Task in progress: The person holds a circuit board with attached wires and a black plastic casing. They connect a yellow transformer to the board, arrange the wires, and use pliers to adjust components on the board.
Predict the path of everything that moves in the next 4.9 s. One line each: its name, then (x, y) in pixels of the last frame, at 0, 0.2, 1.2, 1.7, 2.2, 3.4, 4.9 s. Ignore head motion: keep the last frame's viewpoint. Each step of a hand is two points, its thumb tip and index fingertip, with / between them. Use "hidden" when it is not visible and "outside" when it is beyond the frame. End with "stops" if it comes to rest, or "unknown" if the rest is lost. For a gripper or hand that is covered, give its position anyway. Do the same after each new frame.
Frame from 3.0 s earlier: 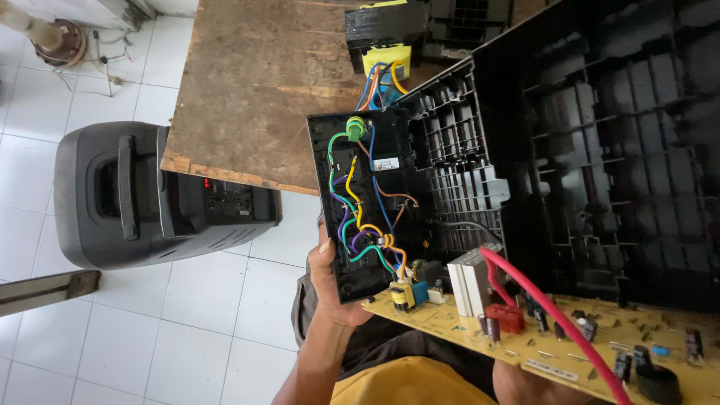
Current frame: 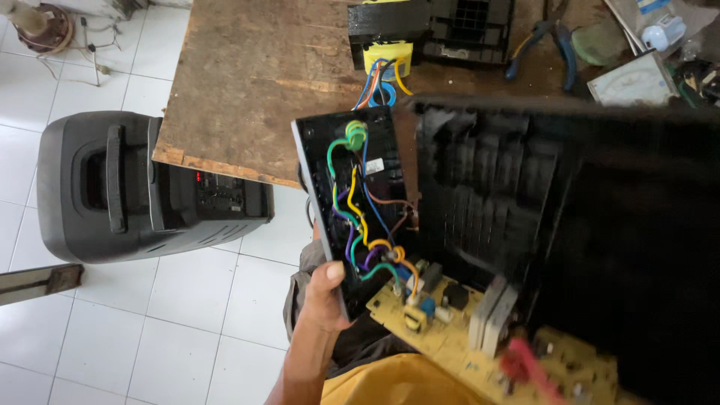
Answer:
black plastic casing with circuit board and wired panel: (506, 236) (509, 230) (516, 181) (515, 175) (506, 177) (472, 188) (496, 220)
left hand: (343, 276)/(344, 218) (351, 253)/(347, 201) (349, 200)/(411, 193) (371, 202)/(430, 206) (381, 208)/(395, 210) (406, 285)/(399, 217) (406, 282)/(401, 221)
right hand: (553, 377)/(519, 341) (523, 327)/(518, 321) (496, 256)/(509, 234) (509, 259)/(523, 224) (492, 263)/(507, 247) (462, 261)/(453, 258) (556, 305)/(567, 282)

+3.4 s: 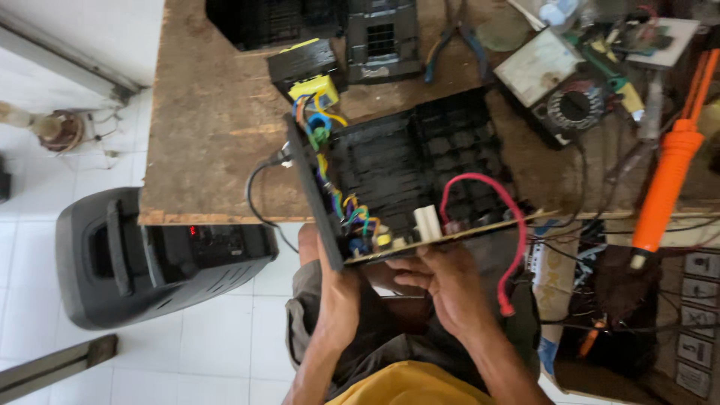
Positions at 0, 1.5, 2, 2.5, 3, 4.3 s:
black plastic casing with circuit board and wired panel: (405, 186) (453, 211) (421, 186) (417, 191) (363, 186) (376, 188)
yellow and black transformer: (306, 74) (306, 74) (306, 74) (306, 74) (306, 74) (313, 50)
left hand: (347, 285)/(343, 226) (376, 286)/(355, 230) (352, 271)/(327, 206) (347, 268)/(323, 213) (323, 267)/(279, 215) (337, 263)/(292, 215)
right hand: (419, 255)/(413, 254) (539, 280)/(545, 256) (508, 253)/(512, 229) (502, 260)/(507, 210) (452, 250)/(460, 206) (283, 50)/(317, 39)

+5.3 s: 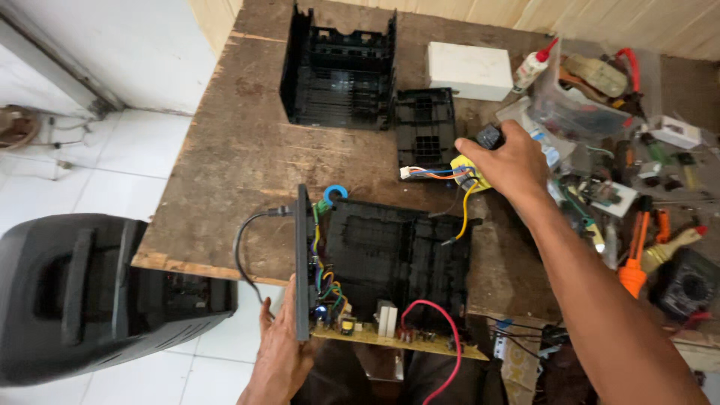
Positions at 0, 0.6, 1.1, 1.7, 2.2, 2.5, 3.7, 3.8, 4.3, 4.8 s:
black plastic casing with circuit board and wired panel: (385, 276) (378, 274) (372, 269) (383, 256) (384, 264) (384, 265) (363, 251) (362, 253) (369, 261) (377, 266)
left hand: (320, 347)/(297, 285) (305, 352)/(315, 306) (303, 342)/(303, 316) (311, 327)/(304, 266) (321, 333)/(316, 292) (319, 329)/(312, 292) (288, 302)/(291, 284) (289, 307)/(293, 281) (316, 330)/(292, 275) (310, 312)/(293, 279)
right hand: (460, 149)/(491, 157) (470, 165)/(497, 135) (437, 353)/(462, 290) (439, 336)/(460, 277) (440, 346)/(463, 291) (441, 350)/(462, 298) (417, 339)/(438, 297) (418, 341)/(440, 298) (424, 348)/(445, 301) (424, 300)/(417, 275)

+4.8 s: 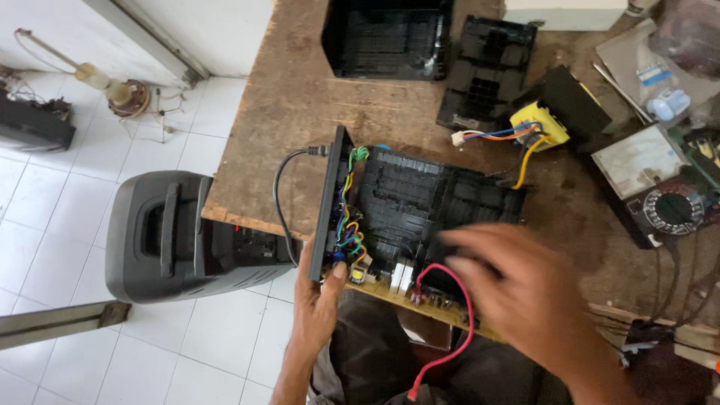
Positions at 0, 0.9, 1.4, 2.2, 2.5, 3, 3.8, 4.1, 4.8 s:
black plastic casing with circuit board and wired panel: (416, 231) (421, 233) (419, 235) (418, 238) (422, 242) (431, 235) stops
left hand: (342, 271)/(330, 238) (345, 280)/(333, 264) (348, 289)/(343, 284) (350, 293)/(344, 275) (352, 294)/(349, 282) (353, 297)/(351, 272) (355, 294)/(355, 267) (354, 304)/(353, 284) (358, 307)/(330, 270)
right hand: (460, 271)/(454, 244) (369, 265)/(356, 246) (408, 238)/(389, 240) (417, 240)/(410, 238) (393, 263)/(384, 259) (380, 281)/(381, 275) (381, 281)/(385, 277) (384, 269)/(387, 272) (350, 265)/(355, 268)

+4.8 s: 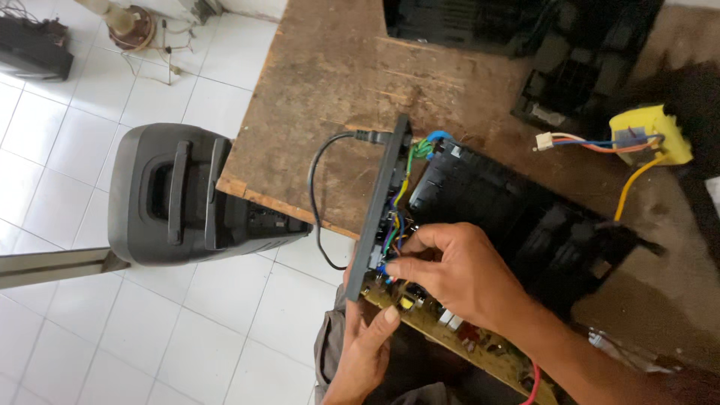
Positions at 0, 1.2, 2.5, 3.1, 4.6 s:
black plastic casing with circuit board and wired panel: (484, 247) (469, 268) (449, 285) stops
left hand: (394, 321)/(360, 269) (374, 317)/(367, 253) (388, 347)/(363, 255) stops
right hand: (391, 275)/(394, 277) (415, 271)/(420, 269) (397, 293)/(393, 284) (401, 288)/(397, 280) (386, 289)/(383, 277)

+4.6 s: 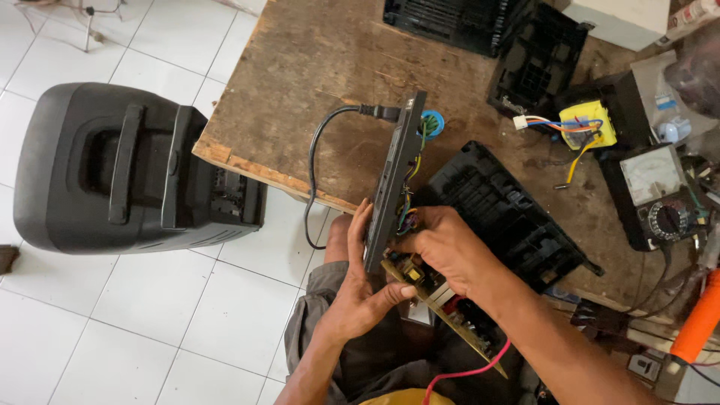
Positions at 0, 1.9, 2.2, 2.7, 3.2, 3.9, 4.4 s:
black plastic casing with circuit board and wired panel: (467, 234) (454, 257) (431, 265) (445, 237) (477, 210) (450, 261) (465, 185)
left hand: (411, 295)/(370, 215) (425, 281)/(379, 213) (398, 288)/(361, 229) (390, 256)/(384, 224) (389, 251)/(390, 224) (351, 312)/(327, 289) (365, 232)/(358, 225)
right hand: (388, 254)/(385, 243) (478, 372)/(477, 354) (439, 374)/(422, 364) (492, 319)/(471, 319) (532, 308)/(536, 279) (526, 358)/(512, 320) (535, 272)/(532, 245)

